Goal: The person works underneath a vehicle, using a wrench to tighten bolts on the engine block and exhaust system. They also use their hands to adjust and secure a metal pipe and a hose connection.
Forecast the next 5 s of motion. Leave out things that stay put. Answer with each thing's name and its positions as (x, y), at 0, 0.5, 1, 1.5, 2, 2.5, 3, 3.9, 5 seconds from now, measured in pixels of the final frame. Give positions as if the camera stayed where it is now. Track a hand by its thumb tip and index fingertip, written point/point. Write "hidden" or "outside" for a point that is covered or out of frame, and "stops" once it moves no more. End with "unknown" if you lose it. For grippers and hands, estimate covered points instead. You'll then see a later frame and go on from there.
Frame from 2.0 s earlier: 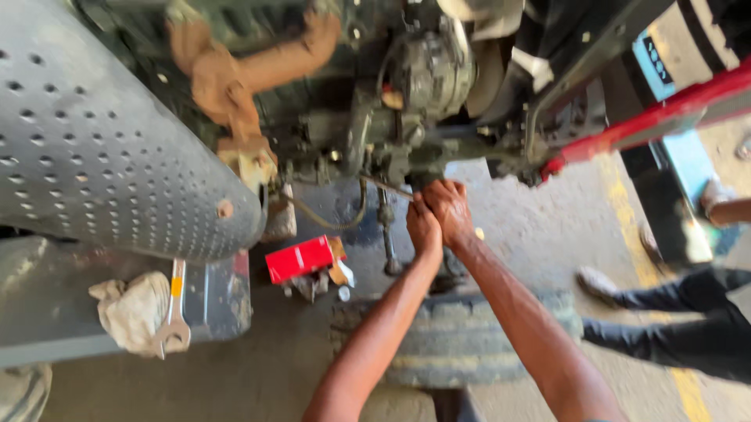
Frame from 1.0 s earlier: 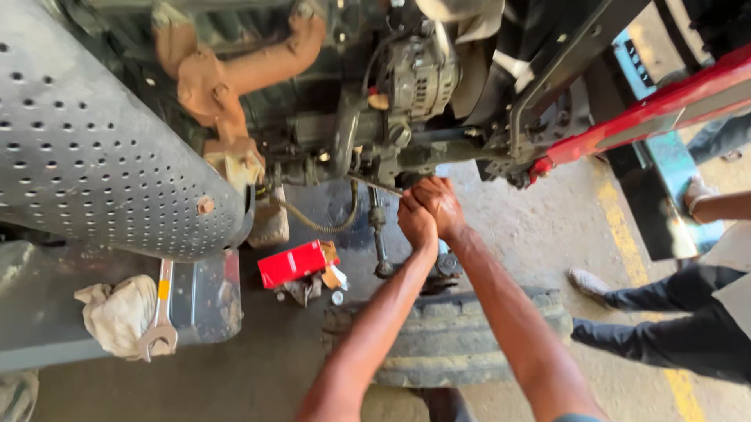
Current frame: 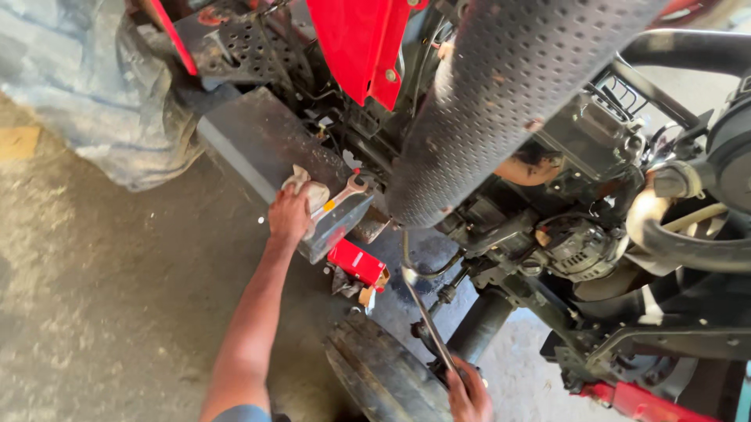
long steel ring wrench: (432, 328) (324, 147) (314, 122) (277, 118) hidden hidden hidden hidden hidden
dirty white cloth rag: (305, 195) (263, 166) (258, 187) (366, 269) (505, 233) hidden hidden (504, 248) hidden
left hand: (309, 207)/(307, 185) (256, 170)/(258, 164) (250, 182)/(262, 181) (363, 259)/(377, 253) (494, 207)/(500, 193) (495, 207)/(495, 188) stops
right hand: (451, 365)/(451, 355) (328, 180)/(341, 173) (313, 169)/(327, 161) (349, 301)/(359, 286) (488, 244)/(486, 240) (466, 236)/(472, 233) (466, 238)/(472, 233) (483, 251)/(482, 245) (477, 223)/(470, 219)

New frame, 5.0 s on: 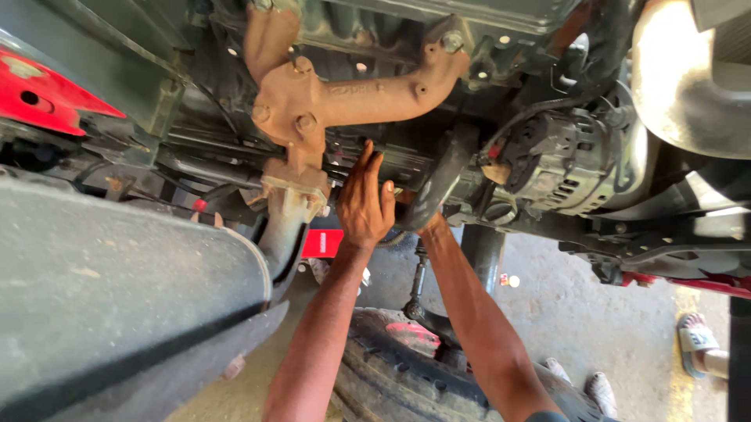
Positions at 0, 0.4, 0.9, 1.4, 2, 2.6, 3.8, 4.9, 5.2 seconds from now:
right hand: (402, 178)/(391, 176) (417, 210)/(411, 203) (399, 203)/(391, 191) (411, 183)/(397, 174) (405, 180)/(391, 171) (414, 202)/(401, 197) (400, 181)/(385, 174) (403, 188)/(395, 182) (416, 224)/(406, 223)

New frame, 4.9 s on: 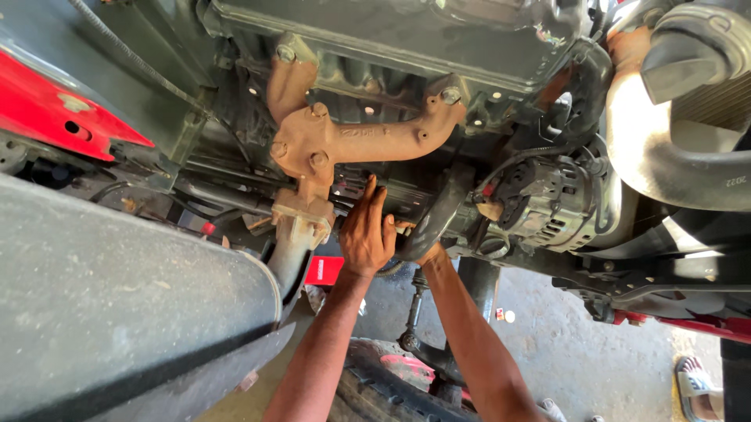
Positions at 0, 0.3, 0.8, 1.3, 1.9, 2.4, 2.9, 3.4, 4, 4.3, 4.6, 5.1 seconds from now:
dirty white cloth rag: hidden (397, 270) hidden hidden (442, 270) (439, 265) (425, 295) (418, 331) (408, 338) (447, 337) (346, 405) (346, 405)
coil-wrapped hose with metal pipe end: (384, 276) (384, 276) (384, 276) (384, 276) (384, 276) (362, 280) (339, 292) (329, 279) (330, 276) (338, 291) (338, 289) (337, 283)
left hand: (388, 212)/(380, 186) (387, 211)/(380, 185) (390, 215)/(382, 188) (388, 212)/(381, 186) (394, 224)/(390, 205) (421, 253)/(417, 237) (427, 256)/(424, 251) (437, 246)/(429, 238) (439, 241)/(439, 231) (442, 257)/(438, 256) (449, 258)/(447, 250) (441, 249)/(440, 234)
right hand: (400, 219)/(392, 213) (412, 254)/(402, 252) (394, 223)/(388, 212) (407, 228)/(397, 221) (447, 287)/(447, 267) (443, 265)/(442, 264) (451, 266)/(454, 264) (431, 300)/(435, 287) (435, 289)/(436, 282) (504, 262)/(517, 254) (455, 242)/(460, 237) (456, 242)/(462, 236)

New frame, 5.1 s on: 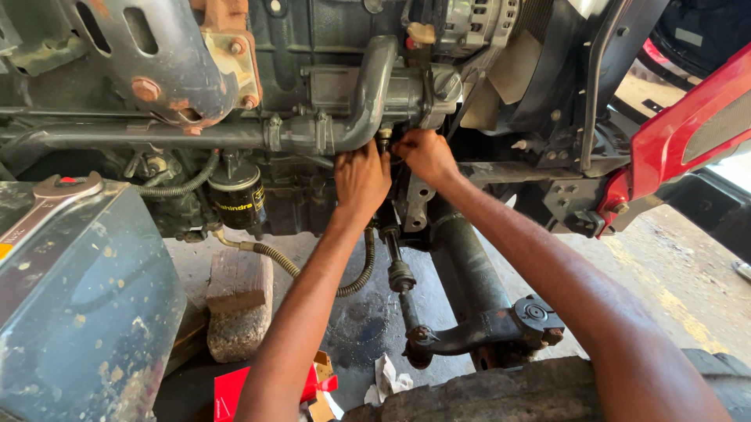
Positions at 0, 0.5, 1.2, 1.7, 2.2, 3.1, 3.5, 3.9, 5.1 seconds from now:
left hand: (385, 154)/(374, 143) (389, 161)/(376, 161) (389, 159)/(377, 151) (389, 165)/(381, 172) (384, 173)/(377, 172) (385, 170)/(373, 145) (383, 170)/(372, 133) (384, 170)/(374, 133) (380, 169)/(366, 139)
right hand: (396, 147)/(400, 146) (408, 139)/(414, 140) (408, 145)/(414, 140) (391, 145)/(396, 146) (368, 135)/(374, 140) (379, 129)/(371, 133) (396, 130)/(404, 130) (400, 131)/(407, 134) (438, 145)/(444, 152)

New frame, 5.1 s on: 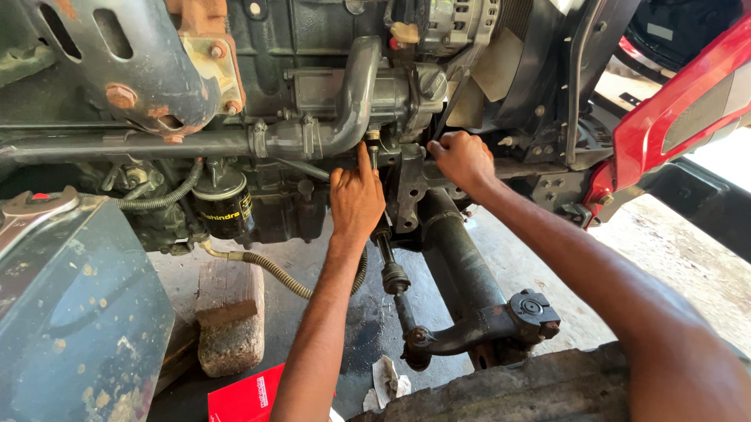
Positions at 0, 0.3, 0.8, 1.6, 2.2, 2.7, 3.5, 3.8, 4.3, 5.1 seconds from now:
right hand: (432, 145)/(438, 151) (451, 165)/(435, 154) (391, 177)/(377, 150) (382, 145)/(387, 139) (385, 129)/(396, 130) (403, 153)/(388, 123) (381, 159)/(379, 156) (385, 152)/(378, 151) (399, 141)/(390, 145) (390, 153)/(381, 155)

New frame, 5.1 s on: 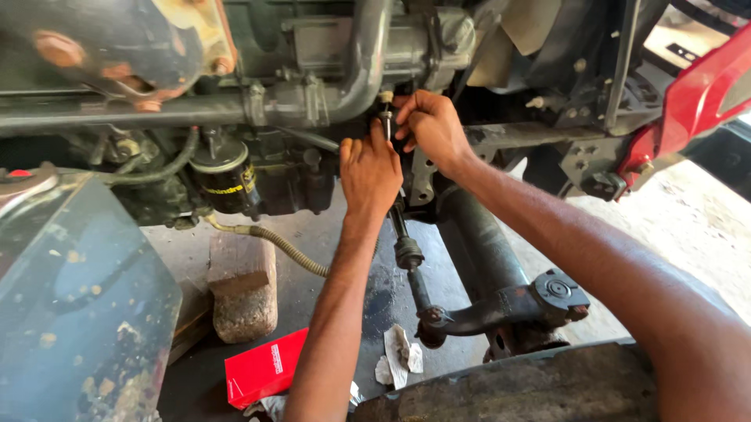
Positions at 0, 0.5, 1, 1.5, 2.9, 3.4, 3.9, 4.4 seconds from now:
coil-wrapped hose with metal pipe end: (319, 270) (316, 271) (309, 275) (302, 273) (307, 270) (305, 273) stops
left hand: (389, 144)/(375, 120) (390, 146)/(377, 125) (390, 151)/(376, 129) stops
right hand: (411, 121)/(401, 122) (409, 115)/(395, 116) (395, 125)/(385, 114) (431, 156)/(422, 142) (413, 150)/(393, 109) (410, 149)/(396, 99) (404, 152)/(389, 112) (402, 151)/(388, 110)

